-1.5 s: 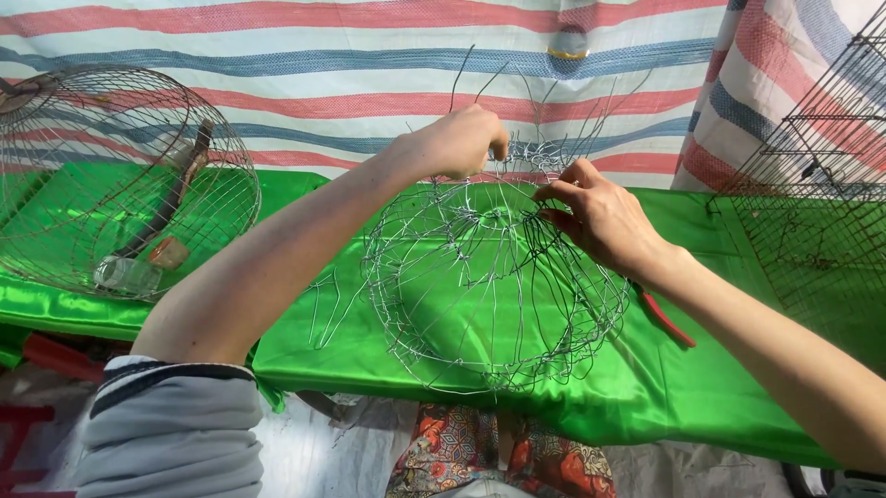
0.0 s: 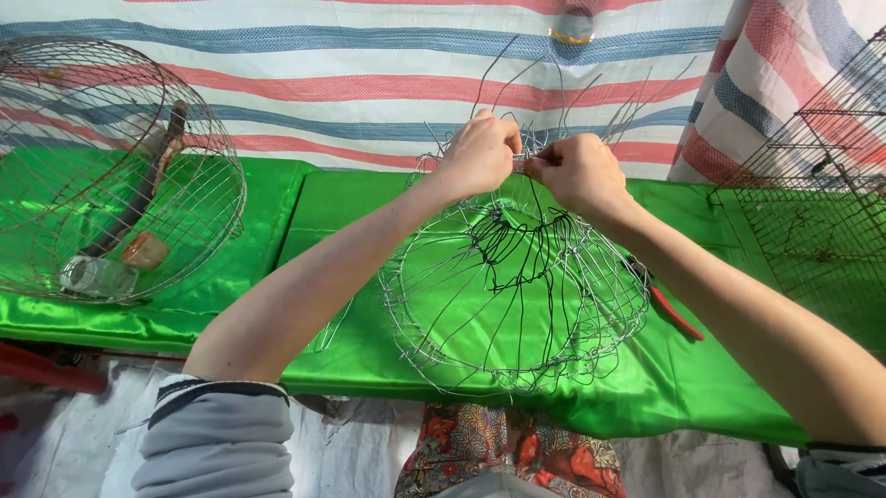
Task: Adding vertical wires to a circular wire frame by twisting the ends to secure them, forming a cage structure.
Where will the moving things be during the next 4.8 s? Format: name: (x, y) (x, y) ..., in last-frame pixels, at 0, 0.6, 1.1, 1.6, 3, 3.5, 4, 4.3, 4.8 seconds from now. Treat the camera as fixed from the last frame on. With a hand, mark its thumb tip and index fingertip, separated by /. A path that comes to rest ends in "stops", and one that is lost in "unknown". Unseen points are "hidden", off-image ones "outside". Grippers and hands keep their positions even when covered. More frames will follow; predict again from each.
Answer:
left hand: (499, 151)/(517, 158) (504, 152)/(520, 167) (501, 156)/(507, 168) (502, 156)/(500, 171) (522, 155)/(510, 157) (519, 152)/(523, 168) (524, 147)/(512, 170) (521, 149)/(519, 171) (525, 140)/(505, 161)
right hand: (535, 166)/(535, 166) (520, 157)/(527, 163) (529, 203)/(542, 177) (529, 186)/(538, 179) (531, 188)/(539, 175) (529, 186)/(532, 163) (527, 189)/(534, 144) (525, 188)/(528, 152) (526, 185)/(533, 143)

